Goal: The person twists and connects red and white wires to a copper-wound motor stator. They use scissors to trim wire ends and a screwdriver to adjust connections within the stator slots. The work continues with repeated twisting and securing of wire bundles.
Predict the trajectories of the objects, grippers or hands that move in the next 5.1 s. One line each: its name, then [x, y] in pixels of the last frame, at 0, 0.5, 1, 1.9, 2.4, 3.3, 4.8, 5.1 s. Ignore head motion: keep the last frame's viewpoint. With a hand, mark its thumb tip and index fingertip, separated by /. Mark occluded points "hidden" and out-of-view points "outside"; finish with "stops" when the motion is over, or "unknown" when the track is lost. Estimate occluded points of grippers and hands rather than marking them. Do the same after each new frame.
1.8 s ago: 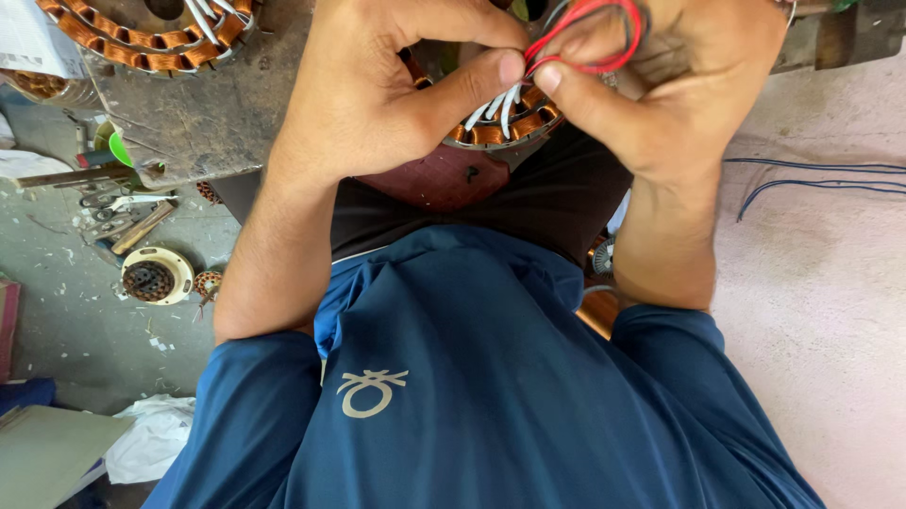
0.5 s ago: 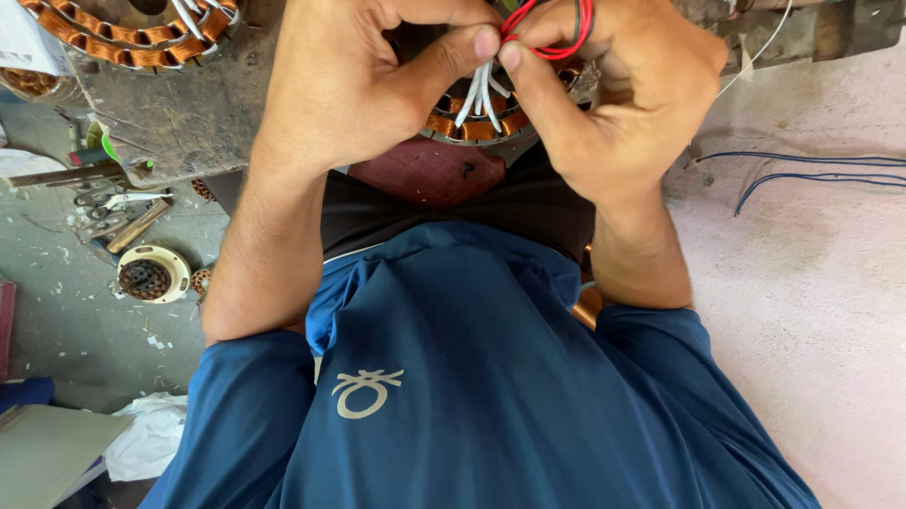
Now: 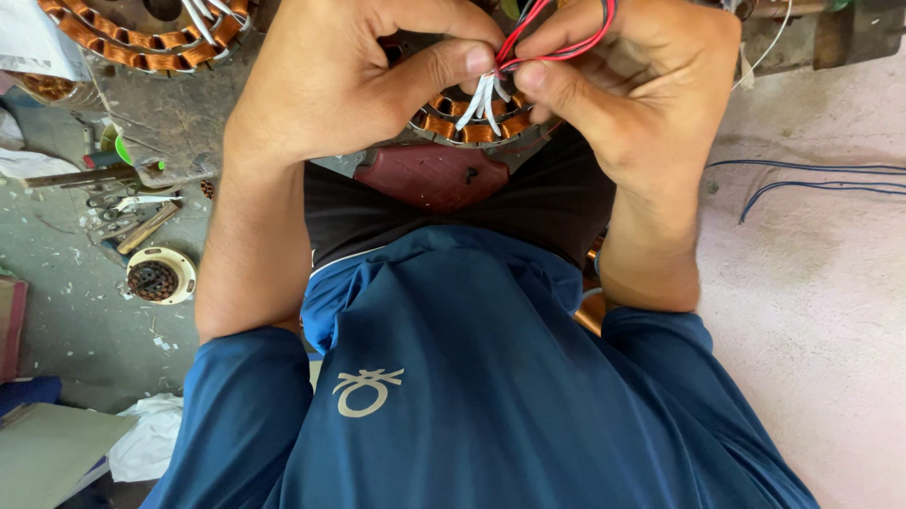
red and black lead wire bundle: [558, 37] [556, 33] [556, 34] [551, 26] [550, 37] [552, 21] [544, 21] [544, 23]
left hand: [484, 56]/[493, 53] [480, 55]/[489, 55] [478, 52]/[483, 55] stops
right hand: [521, 62]/[532, 54] [513, 65]/[527, 68] [522, 71]/[523, 59] [519, 49]/[537, 57] [516, 63]/[539, 63] [512, 62]/outside [511, 48]/outside [515, 60]/outside

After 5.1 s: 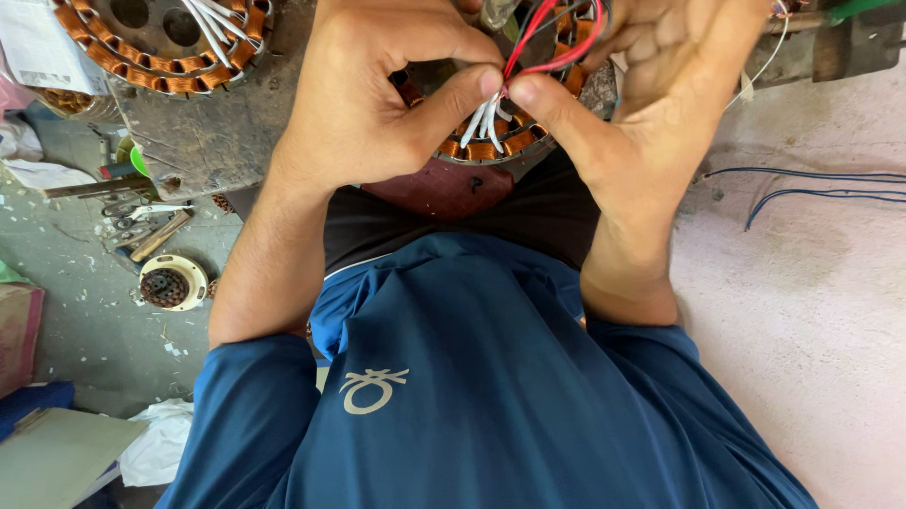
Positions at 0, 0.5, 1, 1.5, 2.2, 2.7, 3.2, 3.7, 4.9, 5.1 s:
red and black lead wire bundle: [552, 40] [554, 41] [547, 35] [542, 30] [542, 32] [536, 30] [532, 27] [532, 49] [533, 69] [527, 72]
left hand: [482, 74]/[489, 71] [489, 75]/[491, 76] [482, 68]/[490, 64] [490, 68]/[495, 58] [500, 77]/[493, 68] [507, 75]/[511, 57] [513, 68]/[507, 58] [514, 90]/[511, 72] [513, 94]/[511, 72] [510, 96]/[510, 73]
right hand: [524, 74]/outside [534, 75]/[542, 72] [511, 63]/[524, 71] [514, 62]/[523, 68] [521, 78]/[558, 77] [515, 76]/[552, 64] [522, 78]/[543, 63] [526, 87]/[624, 75] [536, 141]/[547, 117] [550, 140]/[546, 113]

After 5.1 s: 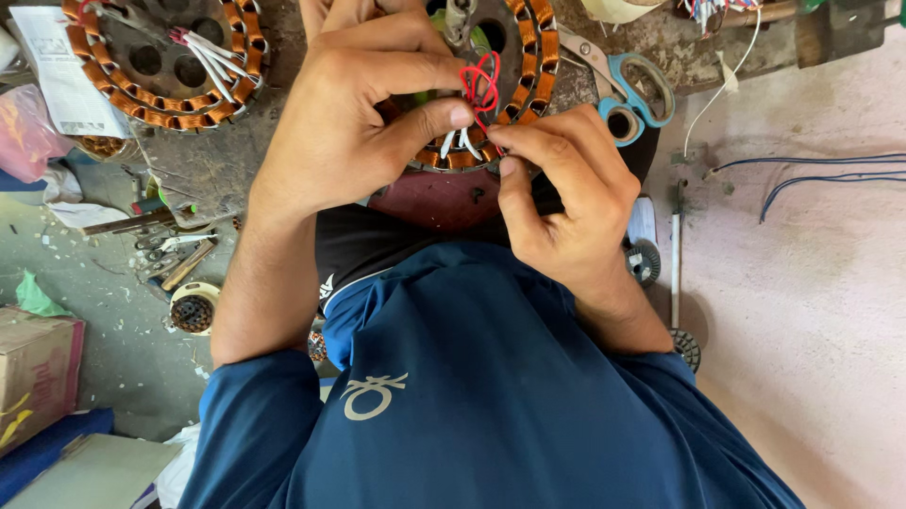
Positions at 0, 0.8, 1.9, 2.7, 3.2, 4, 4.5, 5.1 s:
red and black lead wire bundle: [481, 93] [487, 91] [487, 103] [477, 105] [475, 106] [466, 106] [467, 108] [469, 117]
left hand: [466, 117]/[463, 96] [477, 110]/[480, 87] [475, 113]/[478, 89] [465, 114]/[464, 88] [463, 112]/[466, 85] [450, 111]/[446, 84] stops
right hand: [514, 154]/[503, 130] [507, 109]/[533, 73] [535, 164]/[545, 117] [516, 179]/[551, 162] [508, 154]/[511, 120] [512, 158]/[523, 146] [529, 131]/[528, 129] [512, 170]/[524, 144]

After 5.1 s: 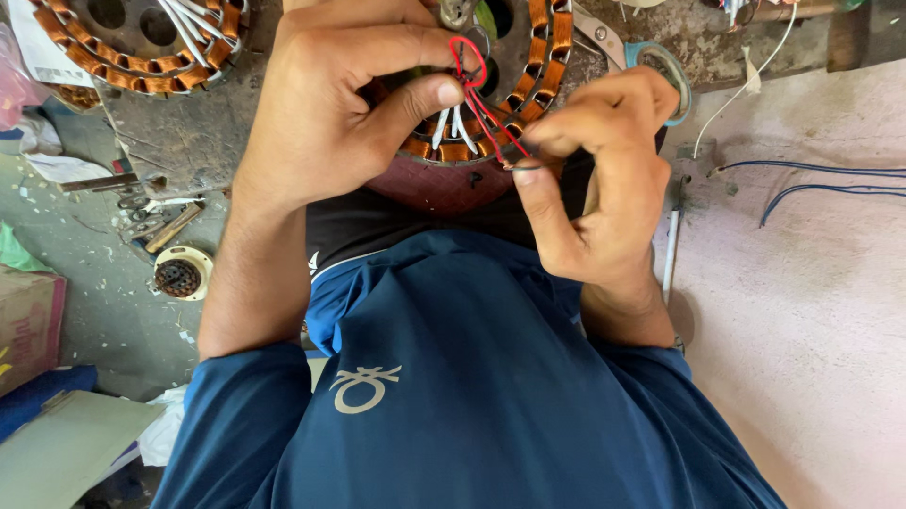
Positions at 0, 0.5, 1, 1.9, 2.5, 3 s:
red and black lead wire bundle: [480, 102] [472, 94] [473, 108] [477, 139] [469, 139] [401, 20]
left hand: [453, 94]/[454, 64] [448, 88]/[449, 62] [450, 95]/[446, 69] [444, 93]/[443, 75] [441, 83]/[447, 72] [440, 89]/[415, 67]
right hand: [522, 164]/[538, 136] [489, 136]/[505, 117] [503, 176]/[529, 165] [518, 239]/[522, 230] [552, 275]/[549, 259] [438, 108]/[460, 100]

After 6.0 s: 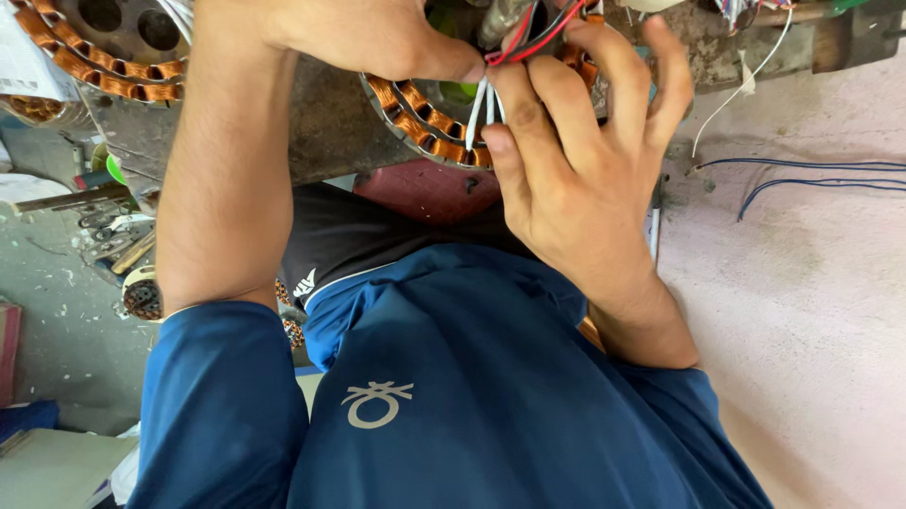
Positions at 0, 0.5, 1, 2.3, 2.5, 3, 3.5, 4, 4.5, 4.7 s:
red and black lead wire bundle: [531, 40] [533, 29] [539, 10] [584, 14] [488, 34] [481, 91] [569, 186] [597, 137] [575, 180] [569, 177]
right hand: [487, 125]/[497, 62] [484, 124]/[498, 65] [470, 154]/[493, 86] [466, 131]/[492, 72] [534, 97]/[559, 55] [530, 58]/[514, 18] [545, 77]/[521, 26] [517, 87]/[542, 24] [495, 98]/[527, 74] [495, 91]/[524, 78]

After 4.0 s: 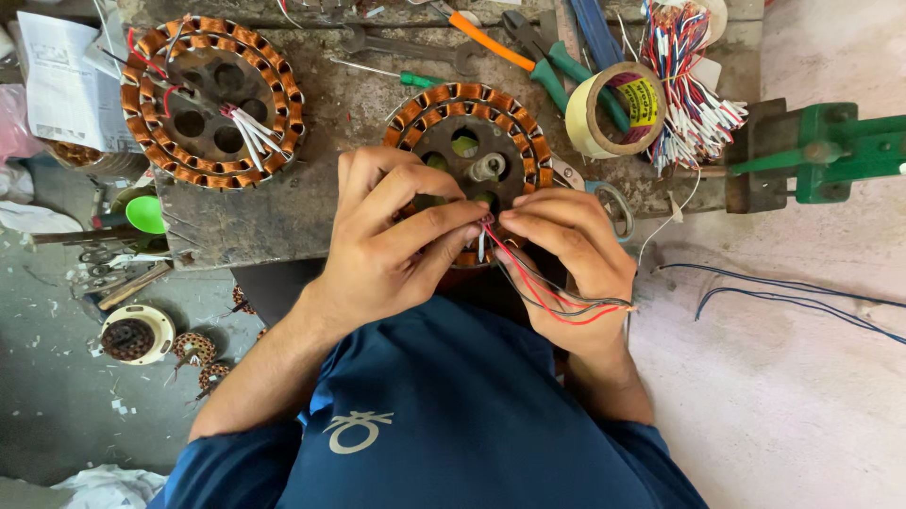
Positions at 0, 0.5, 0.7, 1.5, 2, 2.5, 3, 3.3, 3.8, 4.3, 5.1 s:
red and black lead wire bundle: [545, 287] [531, 312] [527, 307] [520, 304] [524, 305] [526, 285] [522, 286] [523, 288] [546, 238] [498, 271] [549, 258]
left hand: [477, 235]/[479, 208] [481, 245]/[479, 218] [475, 242]/[475, 218] [480, 235]/[479, 210] [484, 237]/[482, 211] [482, 227]/[487, 183] [477, 229]/[492, 189] [475, 241]/[496, 204] [476, 209]/[481, 184] [480, 251]/[507, 230] [462, 282]/[465, 276]
right hand: [495, 244]/[511, 219] [479, 248]/[501, 243] [480, 239]/[499, 240] [480, 246]/[498, 250] [478, 247]/[508, 251] [476, 239]/[510, 200] [477, 224]/[508, 210] [477, 225]/[509, 214] [486, 224]/[504, 210] [487, 267]/[495, 257] outside

